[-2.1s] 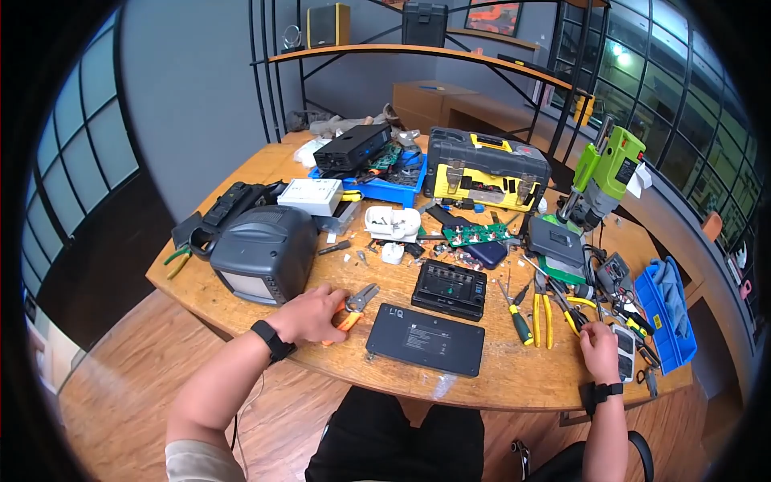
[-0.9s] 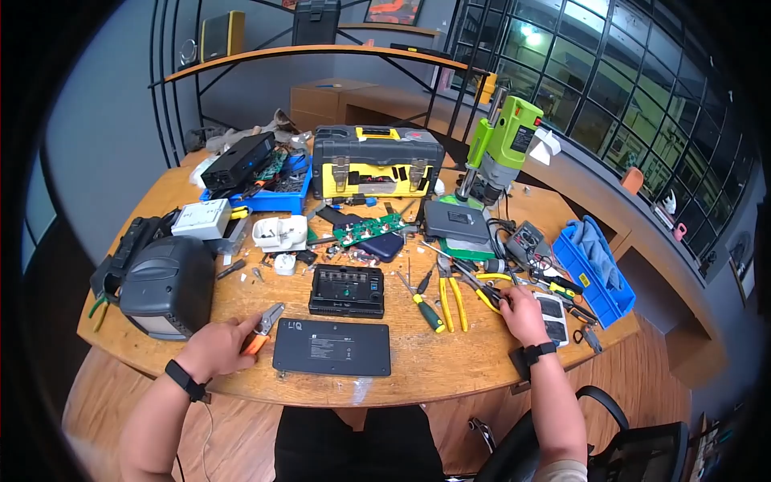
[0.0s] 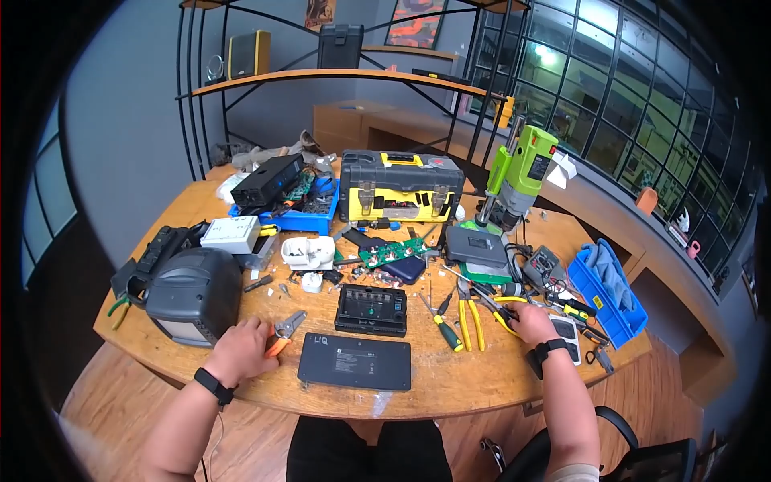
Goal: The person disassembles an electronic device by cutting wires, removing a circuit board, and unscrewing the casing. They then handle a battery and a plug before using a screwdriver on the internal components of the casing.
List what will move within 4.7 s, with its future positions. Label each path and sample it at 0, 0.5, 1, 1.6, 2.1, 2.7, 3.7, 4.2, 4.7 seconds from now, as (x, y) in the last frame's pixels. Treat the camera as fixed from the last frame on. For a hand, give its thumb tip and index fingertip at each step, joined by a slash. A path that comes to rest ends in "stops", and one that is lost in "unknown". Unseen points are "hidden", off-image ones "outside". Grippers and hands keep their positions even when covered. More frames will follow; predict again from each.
black-handled scissors: (498, 308) (507, 280) (434, 260) (431, 266) (427, 269) (438, 264) (438, 270) (436, 273) (443, 268)
long green circuit board: (393, 252) (393, 252) (393, 252) (401, 248) (400, 252) (396, 231) (396, 212) (399, 217) (395, 228)
left hand: (273, 361)/(265, 334) (272, 350)/(263, 327) (294, 311)/(289, 308) (383, 268)/(379, 247) (380, 275)/(379, 245) (372, 258)/(369, 224) (359, 250)/(362, 201) (359, 254)/(365, 204) (365, 266)/(363, 220)
right hand: (510, 323)/(511, 311) (516, 309)/(515, 290) (425, 274)/(430, 260) (422, 281)/(427, 268) (420, 283)/(423, 271) (427, 282)/(432, 264) (425, 315)/(426, 274) (423, 304)/(426, 275) (426, 299)/(431, 272)

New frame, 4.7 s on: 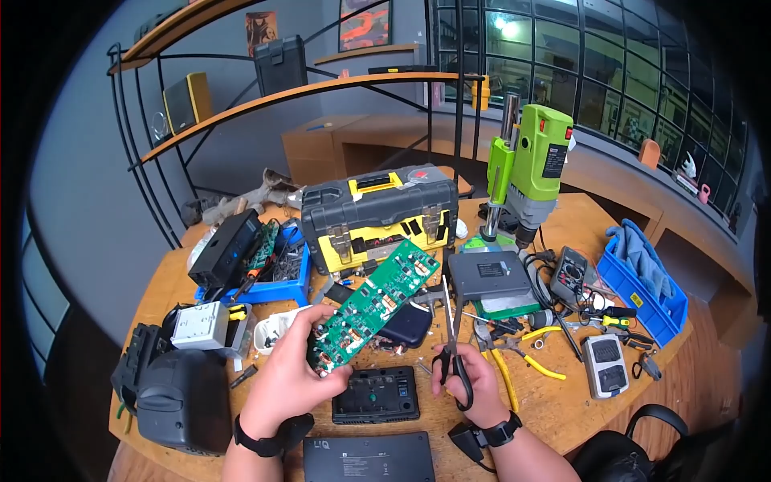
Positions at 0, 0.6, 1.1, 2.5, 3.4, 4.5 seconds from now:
black-handled scissors: (452, 342) (460, 341) (469, 337) (455, 343) (464, 332) (450, 336)
long green circuit board: (375, 304) (383, 310) (388, 320) (388, 333) (356, 303) (380, 312)
left hand: (344, 372)/(325, 309) (339, 361)/(380, 333) (326, 364)/(386, 339) (324, 360)/(389, 360) (349, 338)/(342, 313) (361, 347)/(362, 312)
right hand: (435, 387)/(436, 348) (436, 377)/(449, 337) (439, 365)/(458, 331) (434, 371)/(448, 332) (443, 355)/(454, 326) (436, 351)/(439, 329)

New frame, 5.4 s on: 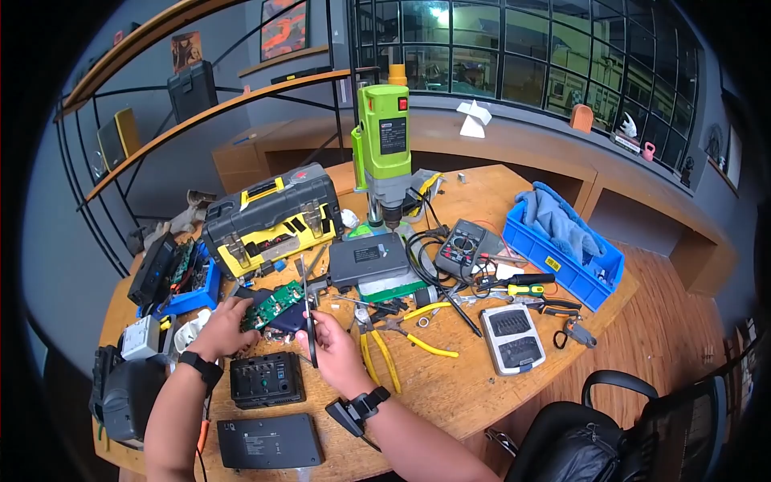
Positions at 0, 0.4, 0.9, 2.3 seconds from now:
black-handled scissors: (310, 319) (309, 321) (318, 315) (423, 329)
left hand: (253, 336)/(249, 302) (237, 376)/(233, 346) (202, 467)/(198, 454) (213, 472)/(202, 457)
right hand: (296, 334)/(303, 314) (294, 337)/(302, 315) (297, 335)/(306, 310) (436, 357)/(433, 352)

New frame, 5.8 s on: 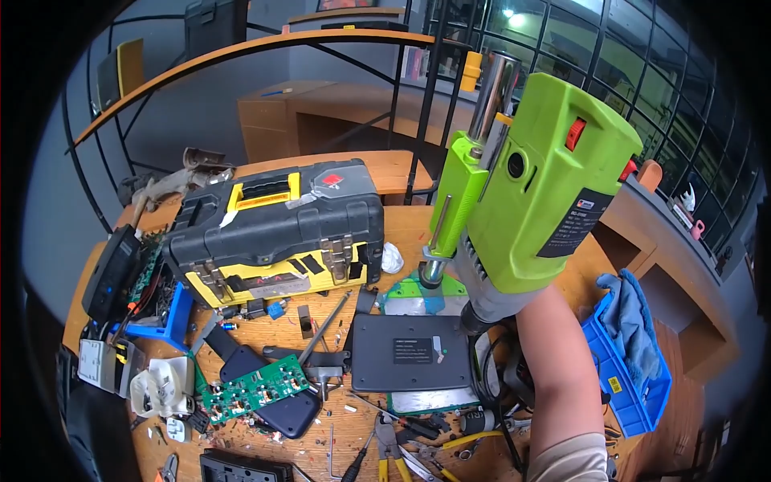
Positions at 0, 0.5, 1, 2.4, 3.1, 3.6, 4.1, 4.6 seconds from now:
dark gray plastic casing cover: hidden hidden (593, 274) outside outside outside outside outside

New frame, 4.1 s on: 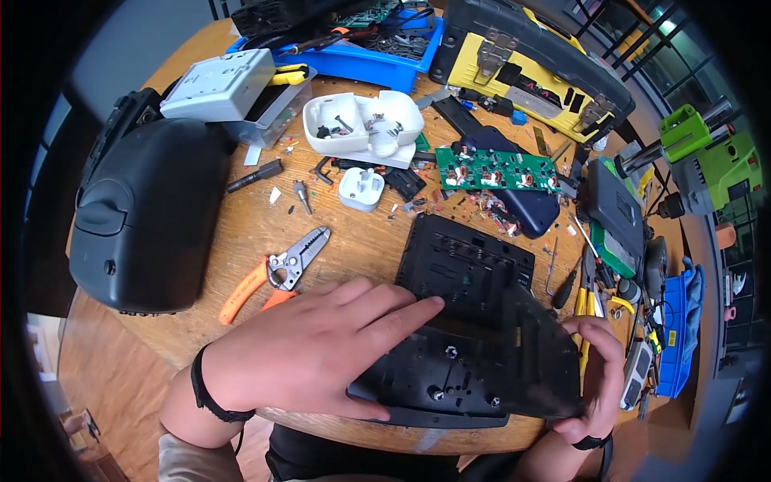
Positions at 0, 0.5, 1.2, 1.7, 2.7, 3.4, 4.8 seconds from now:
dark gray plastic casing cover: (530, 359) (449, 374) (443, 377) stops
left hand: (380, 412)/(435, 299) (378, 408)/(422, 301) (377, 409)/(418, 317) (379, 414)/(415, 323) (381, 410)/(415, 325) (368, 408)/(423, 318) (374, 380)/(405, 350)
right hand: (543, 434)/(579, 330) (484, 427)/(501, 354) (478, 424)/(493, 353) (478, 424)/(489, 349) (485, 421)/(492, 350) (484, 421)/(495, 347) (520, 391)/(516, 356)

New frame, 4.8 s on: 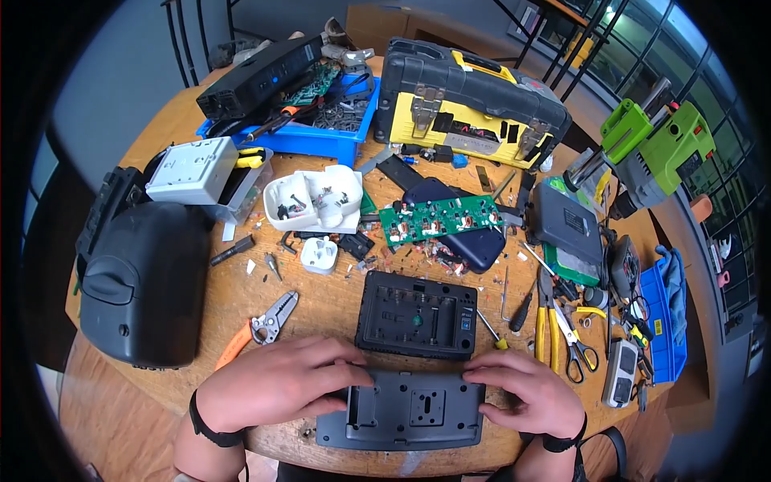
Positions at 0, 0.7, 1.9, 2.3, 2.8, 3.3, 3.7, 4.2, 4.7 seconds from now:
left hand: (344, 411)/(365, 384) (342, 411)/(361, 385) (350, 441)/(363, 381) stops
right hand: (481, 409)/(467, 379) (467, 442)/(458, 381) (463, 434)/(449, 372) stops

